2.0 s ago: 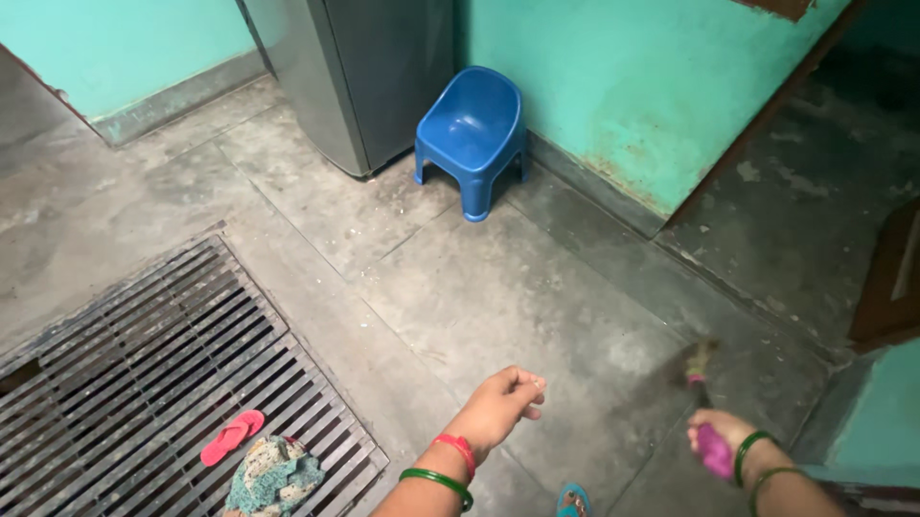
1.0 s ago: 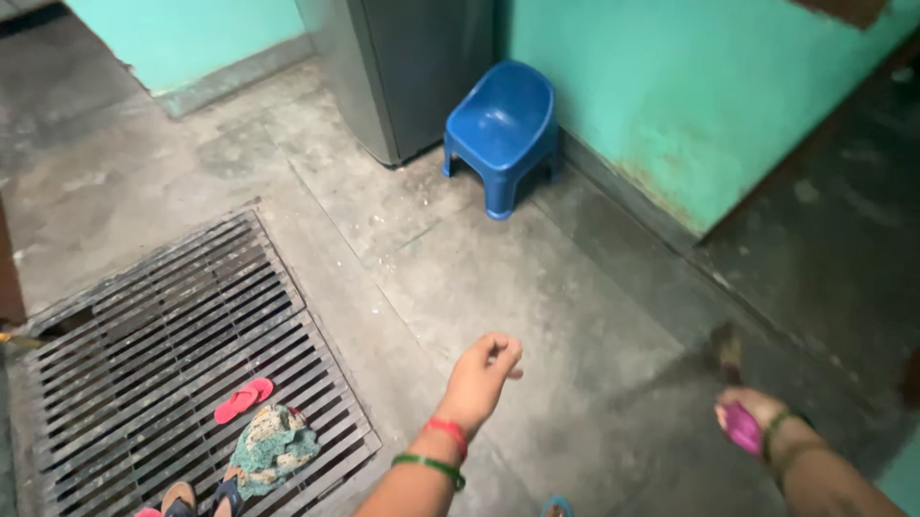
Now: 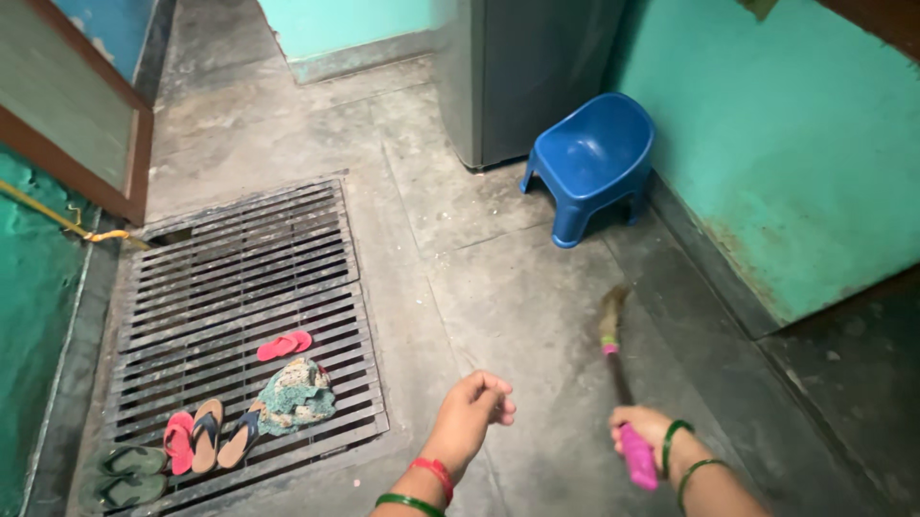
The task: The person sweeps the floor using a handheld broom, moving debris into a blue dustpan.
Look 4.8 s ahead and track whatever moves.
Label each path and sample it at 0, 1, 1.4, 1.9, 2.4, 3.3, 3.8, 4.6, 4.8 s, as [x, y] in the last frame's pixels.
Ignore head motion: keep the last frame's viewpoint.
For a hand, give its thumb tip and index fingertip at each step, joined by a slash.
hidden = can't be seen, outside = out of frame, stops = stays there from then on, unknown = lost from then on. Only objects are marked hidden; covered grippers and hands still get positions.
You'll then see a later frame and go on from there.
grass broom with pink handle: [617, 373] [526, 448] [449, 337] [430, 417] [443, 326] [610, 290] [685, 286] [549, 176] [531, 161]
left hand: [496, 389]/[505, 393] [424, 470]/[445, 454] [370, 408]/[382, 381] [324, 393]/[343, 381] [350, 385]/[372, 368] [595, 321]/[589, 309] [622, 311]/[612, 308] [620, 206]/[621, 189] [612, 175]/[612, 158]
right hand: [611, 417]/[617, 424] [485, 438]/[473, 434] [426, 367]/[418, 376] [380, 389]/[375, 379] [415, 363]/[402, 362] [604, 319]/[607, 327] [691, 320]/[696, 327] [643, 198]/[624, 200] [646, 157]/[627, 169]

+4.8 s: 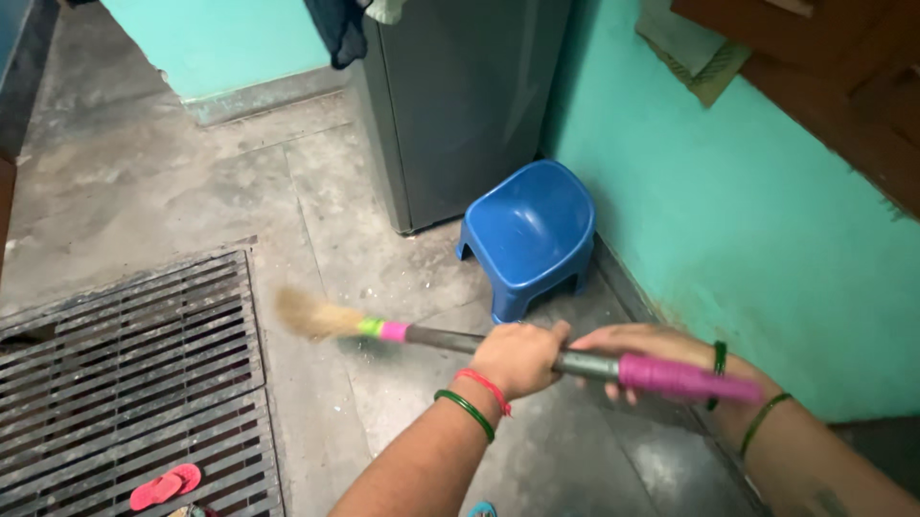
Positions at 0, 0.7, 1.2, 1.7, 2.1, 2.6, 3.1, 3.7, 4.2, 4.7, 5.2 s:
grass broom with pink handle: [453, 340] [539, 257] [550, 245] [544, 257] [560, 318] [591, 392] [581, 430] [564, 426] [582, 433] [624, 440] outside
small blue plastic chair: [528, 231] [528, 231] [557, 247] [560, 267] [589, 334] [629, 386] [639, 393] [629, 369] stops
left hand: [559, 370]/[559, 343] [553, 257]/[534, 260] [563, 245]/[550, 252] [560, 257]/[545, 261] [575, 320]/[557, 323] [606, 398]/[588, 396] [650, 412]/[630, 407] [664, 400]/[645, 395] [718, 402]/[695, 393] [715, 450]/[715, 442] outside
right hand: [603, 351]/[580, 352] [592, 247]/[613, 235] [611, 238]/[628, 236] [622, 257]/[628, 251] [660, 344]/[669, 341] [705, 403]/[717, 398] [718, 411]/[725, 400] [753, 359]/[766, 359] [736, 400]/[705, 367] [793, 502]/[775, 463] outside

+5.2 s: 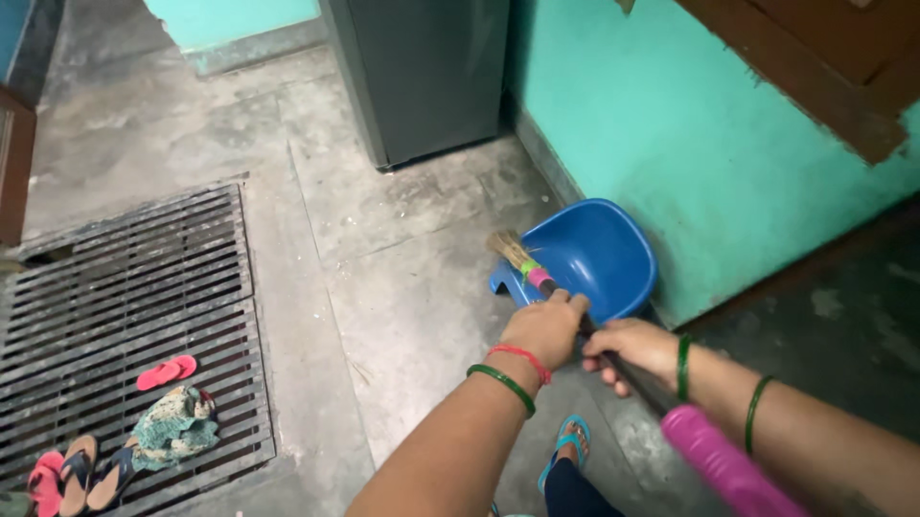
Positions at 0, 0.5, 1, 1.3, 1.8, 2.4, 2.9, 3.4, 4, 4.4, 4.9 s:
grass broom with pink handle: [561, 297] [643, 327] [731, 392] [659, 392] [498, 294] [452, 246] [499, 183] [490, 173] [500, 148] [477, 149] [448, 155]
left hand: [572, 329]/[580, 310] [714, 352]/[686, 338] [819, 459]/[783, 417] [735, 438]/[694, 405] [534, 306]/[515, 295] [465, 253]/[471, 243] [461, 152]/[470, 167] [459, 165]/[463, 171] [470, 132]/[471, 144] [464, 151]/[467, 162] [456, 185]/[455, 197]
right hand: [584, 343]/[585, 350] [709, 405]/[687, 366] [830, 515]/[813, 440] [732, 492]/[721, 443] [544, 331]/[534, 324] [452, 264]/[450, 273] [482, 179]/[482, 183] [508, 199]/[514, 205] [511, 176]/[514, 174] [500, 182]/[496, 174] [490, 182]/[480, 173]

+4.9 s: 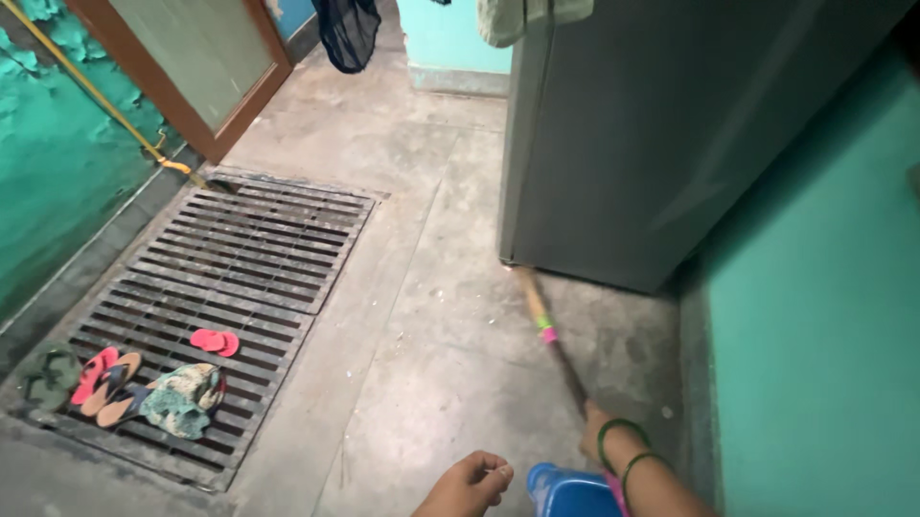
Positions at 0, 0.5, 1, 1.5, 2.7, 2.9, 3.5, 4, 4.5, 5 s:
grass broom with pink handle: [562, 362] [556, 391] [487, 440] [421, 503] outside outside [431, 504] outside [459, 451] [406, 488]
left hand: [511, 468]/[506, 470] [500, 479]/[506, 479] outside outside outside outside outside/[276, 506] [291, 497]/[310, 486] [304, 479]/[322, 468] [213, 487]/[236, 474]
right hand: [589, 442]/[588, 411] [564, 488]/[568, 463] outside/[509, 513] outside outside outside outside/[520, 486] [567, 516]/[558, 460] [572, 488]/[575, 442] [485, 505]/[489, 469]

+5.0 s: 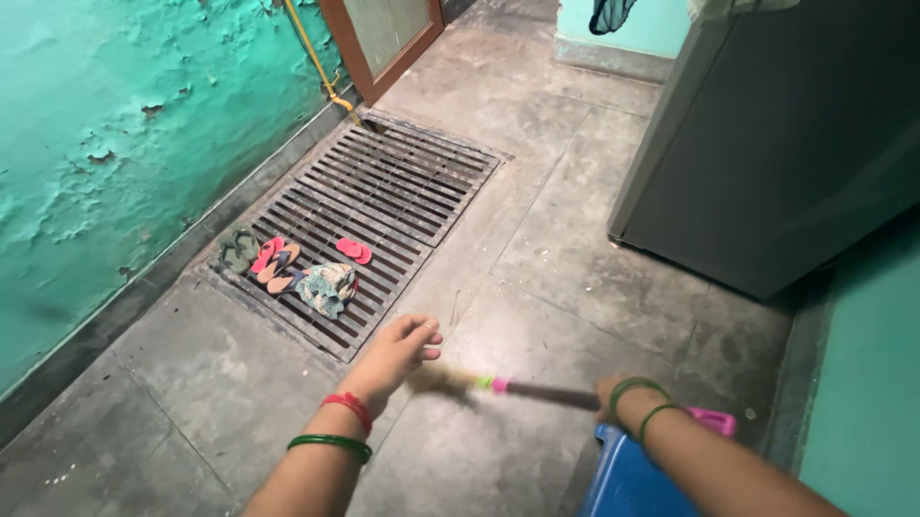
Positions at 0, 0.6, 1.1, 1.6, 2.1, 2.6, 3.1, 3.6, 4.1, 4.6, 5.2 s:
grass broom with pink handle: [532, 392] [470, 395] [525, 317] [454, 304] [522, 248] [542, 241] [561, 258] [577, 224] [611, 231] [567, 233] [543, 204]
left hand: [433, 325]/[438, 326] [442, 315]/[447, 318] [415, 268]/[423, 277] [423, 227]/[431, 237] [438, 201]/[446, 212] [440, 214]/[446, 225] [489, 196]/[493, 207] [509, 187]/[513, 199] [499, 198]/[502, 209] [492, 198]/[496, 209] [460, 162]/[466, 175]
right hand: [600, 420]/[604, 398] [539, 424]/[546, 402] [582, 371]/[600, 350] [512, 332]/[523, 317] [574, 289]/[586, 272] [591, 271]/[592, 267] [636, 263]/[632, 245] [651, 244]/[655, 227] [688, 244]/[684, 230] [636, 244]/[643, 232] [597, 226]/[614, 213]

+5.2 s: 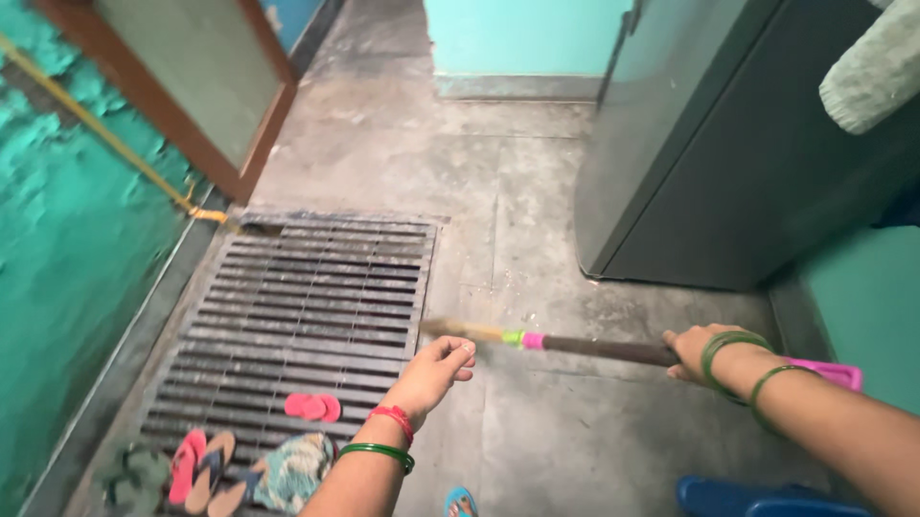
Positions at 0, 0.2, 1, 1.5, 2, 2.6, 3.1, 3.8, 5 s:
grass broom with pink handle: [575, 346] [569, 346] [567, 285] [532, 223] [509, 211] [513, 284] [502, 352] [407, 405] [432, 307]
left hand: [468, 347]/[472, 350] [462, 338]/[467, 345] [466, 285]/[469, 295] [451, 213]/[456, 223] [448, 195]/[451, 206] [445, 236]/[447, 246] [417, 225]/[421, 237] [365, 202]/[373, 217] [379, 211]/[383, 222]
right hand: [671, 371]/[669, 338] [644, 375]/[646, 347] [629, 318]/[637, 301] [588, 263]/[605, 260] [543, 256]/[566, 255] [532, 350]/[558, 354] [464, 431]/[491, 462] [351, 408]/[335, 424] [377, 357]/[397, 361]

